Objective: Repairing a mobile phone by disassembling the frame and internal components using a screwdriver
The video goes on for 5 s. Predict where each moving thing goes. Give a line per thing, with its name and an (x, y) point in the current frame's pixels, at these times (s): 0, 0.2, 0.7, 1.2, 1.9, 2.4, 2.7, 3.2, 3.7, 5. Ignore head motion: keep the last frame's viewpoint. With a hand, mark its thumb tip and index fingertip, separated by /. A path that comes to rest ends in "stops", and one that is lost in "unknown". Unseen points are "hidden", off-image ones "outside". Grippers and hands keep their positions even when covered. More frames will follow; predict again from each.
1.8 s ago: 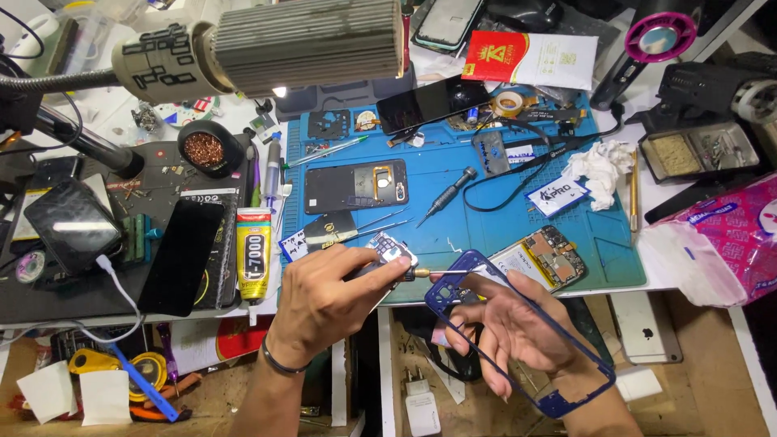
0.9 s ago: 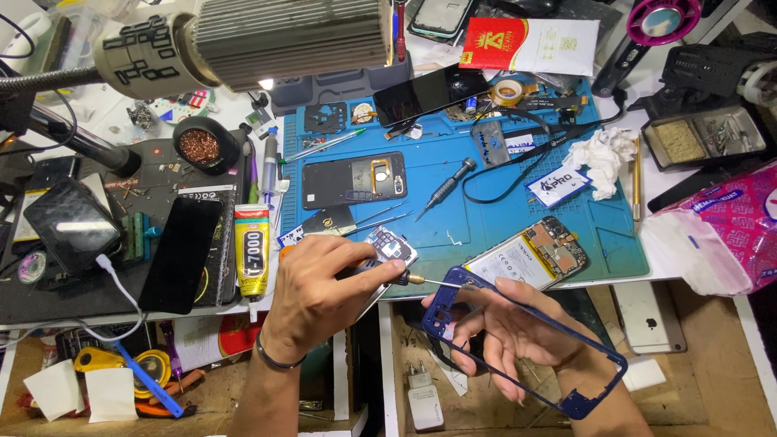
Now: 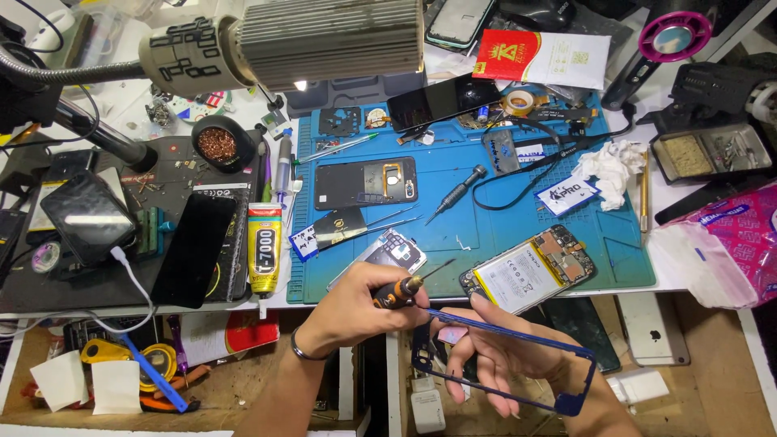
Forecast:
blue phone frame: (503, 359) (506, 298) (524, 270) (607, 245) (604, 242) (600, 243) (599, 240) (621, 245) (638, 258) (655, 265)
orange and black screwdriver: (408, 288) (379, 267) (392, 269) (434, 267) (439, 266) (433, 257) (436, 264) (459, 280) (458, 284) (481, 317)
left hand: (428, 317)/(422, 311) (415, 298)/(409, 291) (437, 284)/(431, 286) (425, 288)/(431, 255) (427, 271)/(438, 258) (417, 260)/(431, 248) (420, 267)/(433, 256) (445, 297)/(451, 269) (451, 310)/(452, 272) (480, 330)/(482, 301)
right hand: (473, 296)/(425, 337) (508, 269)/(436, 307) (461, 314)/(453, 231) (521, 277)/(538, 206) (515, 273)/(524, 211) (507, 275)/(514, 217) (513, 271)/(519, 213) (542, 263)/(562, 211) (553, 261)/(581, 215) (563, 263)/(594, 220)

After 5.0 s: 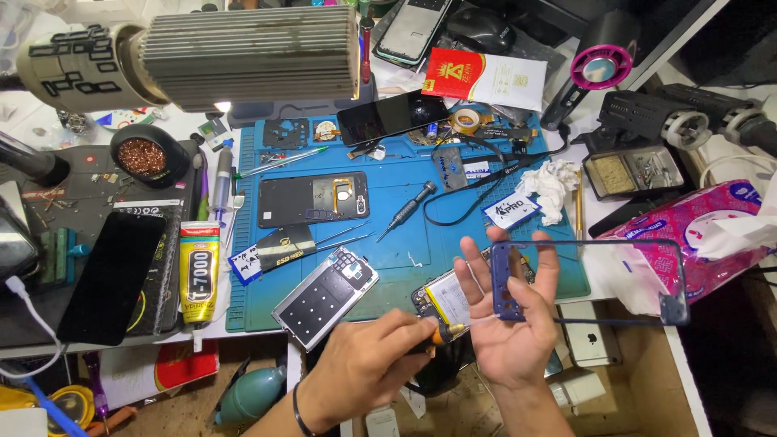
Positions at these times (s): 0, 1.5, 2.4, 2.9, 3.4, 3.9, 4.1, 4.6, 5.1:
blue phone frame: (589, 283) (450, 375) (478, 343) stops
orange and black screwdriver: (431, 340) (322, 293) (376, 294) (374, 295) (363, 288) (364, 291) (363, 291) (364, 294) (368, 298)
left hand: (430, 353)/(432, 324) (357, 324)/(354, 315) (367, 304)/(371, 282) (365, 305)/(369, 284) (351, 299)/(355, 278) (348, 301)/(357, 283) (348, 300)/(355, 281) (351, 305)/(355, 286) (356, 308)/(359, 291)
right hand: (508, 282)/(536, 239) (423, 325)/(396, 265) (511, 286)/(442, 252) (513, 284)/(446, 247) (511, 284)/(444, 246) (511, 287)/(440, 251) (508, 288)/(438, 253) (510, 287)/(434, 253) (508, 290)/(432, 256)

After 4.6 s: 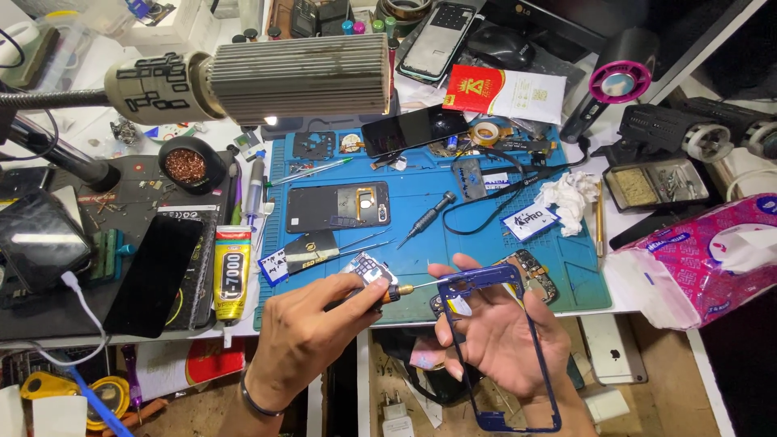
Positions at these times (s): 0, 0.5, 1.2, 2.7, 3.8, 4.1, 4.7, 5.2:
blue phone frame: (499, 348) (498, 349) (496, 352) (462, 411) (545, 280) (540, 275) (542, 282) (556, 286)
orange and black screwdriver: (390, 294) (393, 298) (392, 297) (378, 323) (382, 298) (397, 307) (397, 307) (405, 305)
left hand: (376, 304)/(382, 285) (382, 306)/(386, 290) (381, 306)/(387, 288) (402, 352)/(404, 342) (380, 324)/(383, 283) (382, 312)/(392, 297) (383, 309)/(391, 298) (393, 311)/(398, 296)
right hand: (531, 290)/(456, 257) (529, 293)/(455, 260) (524, 292)/(451, 263) (434, 344)/(378, 322) (480, 335)/(474, 250) (483, 339)/(466, 257) (476, 343)/(459, 266) (477, 337)/(479, 260)

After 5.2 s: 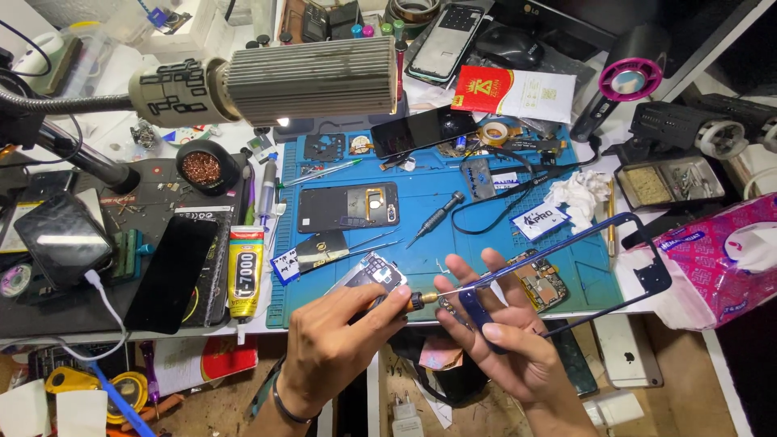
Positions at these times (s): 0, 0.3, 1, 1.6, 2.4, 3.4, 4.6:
blue phone frame: (565, 283) (563, 279) (571, 284) (569, 289) (569, 284) (564, 286) (547, 277)
orange and black screwdriver: (413, 301) (413, 300) (418, 319) (413, 321) (416, 295) (421, 300) (412, 299)
left hand: (402, 308)/(406, 292) (404, 306)/(407, 292) (404, 319)/(409, 309) (401, 327)/(402, 310) (405, 302)/(409, 285) (411, 307)/(413, 292) (399, 302)/(404, 294)
right hand: (485, 334)/(487, 257) (485, 324)/(489, 250) (491, 345)/(500, 268) (498, 358)/(503, 273) (480, 320)/(490, 249) (477, 325)/(483, 257) (478, 330)/(466, 261)

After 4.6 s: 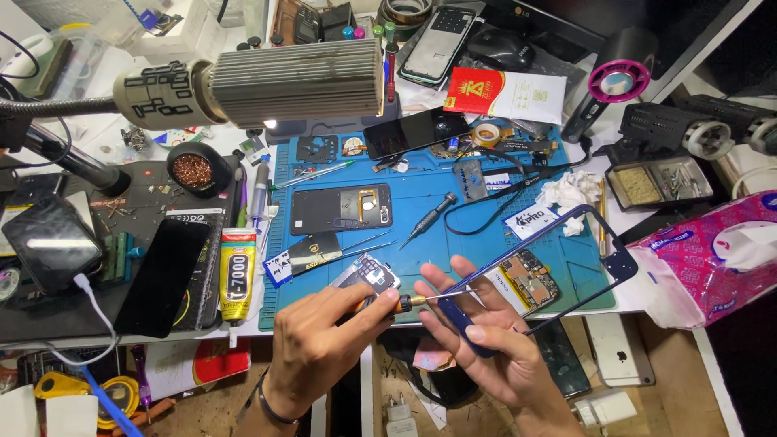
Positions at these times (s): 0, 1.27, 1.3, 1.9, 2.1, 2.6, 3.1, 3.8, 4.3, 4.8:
blue phone frame: (537, 280) (509, 277) (508, 277) (502, 286) (497, 290) (466, 315) (452, 333) (453, 307) (472, 312) (548, 295)
orange and black screwdriver: (402, 303) (392, 316) (392, 316) (387, 313) (388, 321) (370, 305) (340, 285) (384, 303) (421, 292) (390, 342)
left hand: (389, 306)/(393, 298) (364, 310)/(382, 306) (363, 310)/(382, 306) (361, 306)/(378, 304) (367, 317)/(380, 312) (353, 302)/(360, 299) (327, 288)/(329, 278) (415, 319)/(412, 302) (432, 306)/(434, 309) (397, 379)/(388, 323)
right hand: (468, 334)/(456, 264) (486, 354)/(440, 288) (484, 355)/(437, 289) (468, 363)/(424, 300) (469, 370)/(418, 309) (464, 390)/(404, 318) (461, 409)/(390, 345) (431, 381)/(413, 283) (470, 362)/(412, 291) (493, 345)/(494, 258)

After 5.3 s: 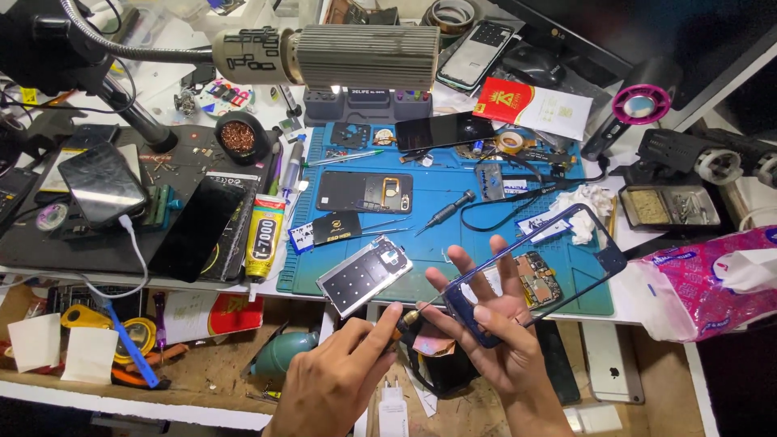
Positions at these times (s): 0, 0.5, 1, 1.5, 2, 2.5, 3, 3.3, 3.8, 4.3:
left hand: (394, 351)/(395, 305) (397, 347)/(401, 304) (399, 347)/(405, 303) (401, 345)/(405, 300) (401, 345)/(404, 299) (402, 344)/(406, 297) (391, 340)/(391, 293) (399, 347)/(405, 307) (404, 345)/(410, 302) (404, 342)/(410, 304)
right hand: (475, 315)/(494, 243) (477, 316)/(499, 247) (476, 317)/(500, 248) (475, 317)/(499, 249) (472, 321)/(495, 251) (472, 322)/(492, 254) (472, 328)/(492, 256) (473, 331)/(490, 258) stops

